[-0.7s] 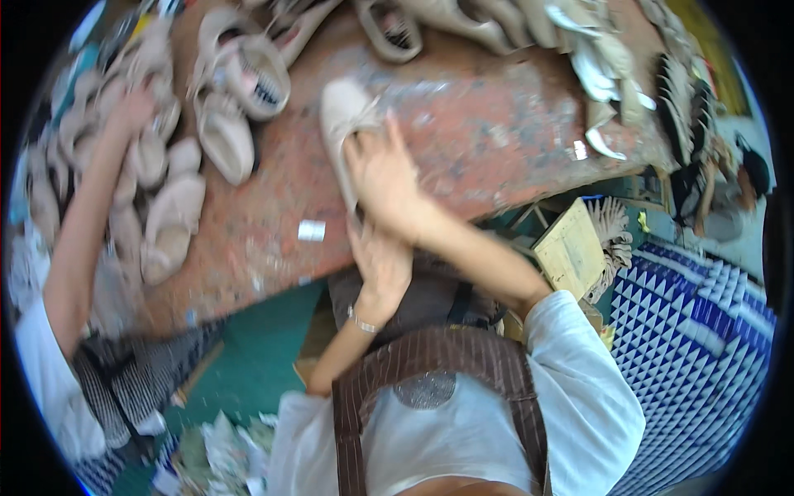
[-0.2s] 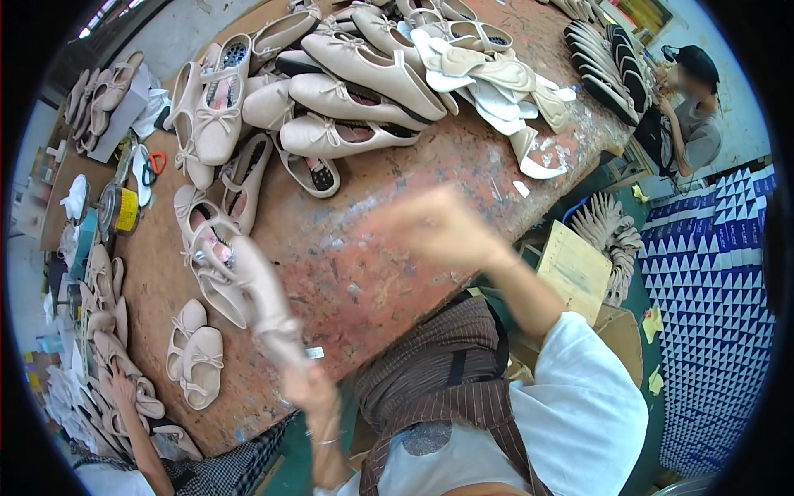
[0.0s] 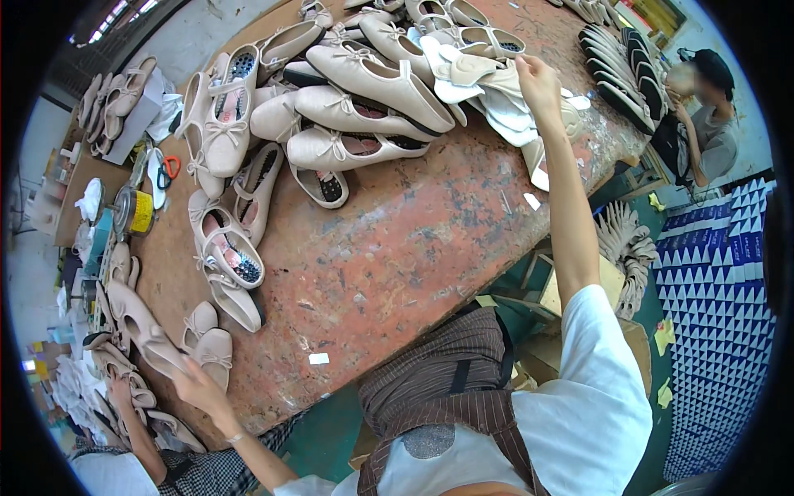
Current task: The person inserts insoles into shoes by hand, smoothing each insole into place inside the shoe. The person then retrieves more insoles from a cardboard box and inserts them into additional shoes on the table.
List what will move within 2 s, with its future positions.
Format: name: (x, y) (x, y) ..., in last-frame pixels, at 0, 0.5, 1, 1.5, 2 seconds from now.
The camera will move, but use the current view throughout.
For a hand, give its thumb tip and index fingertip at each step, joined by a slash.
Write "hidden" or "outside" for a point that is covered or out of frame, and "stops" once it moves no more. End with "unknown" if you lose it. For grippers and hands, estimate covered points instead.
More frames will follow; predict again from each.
beige flat shoe with bow: (143, 329) (143, 399) hidden hidden hidden
beige and white insole: (499, 79) (467, 92) (414, 100) (326, 183) (485, 199)
beige flat shoe with bow: (352, 149) (352, 149) (334, 155) (240, 185) (363, 192)
beige flat shoe with bow: (360, 114) (360, 114) (360, 114) (253, 160) (246, 208)
beige flat shoe with bow: (378, 84) (378, 84) (378, 84) (294, 154) (285, 172)
left hand: (190, 360)/(182, 359) (397, 151)/(331, 175) (363, 143)/(288, 165) (227, 159)/(223, 153) (360, 239)/(337, 219)
right hand: (504, 61)/(502, 65) (482, 87)/(478, 81) (425, 112)/(417, 115) (326, 208)/(327, 210) (499, 184)/(471, 185)

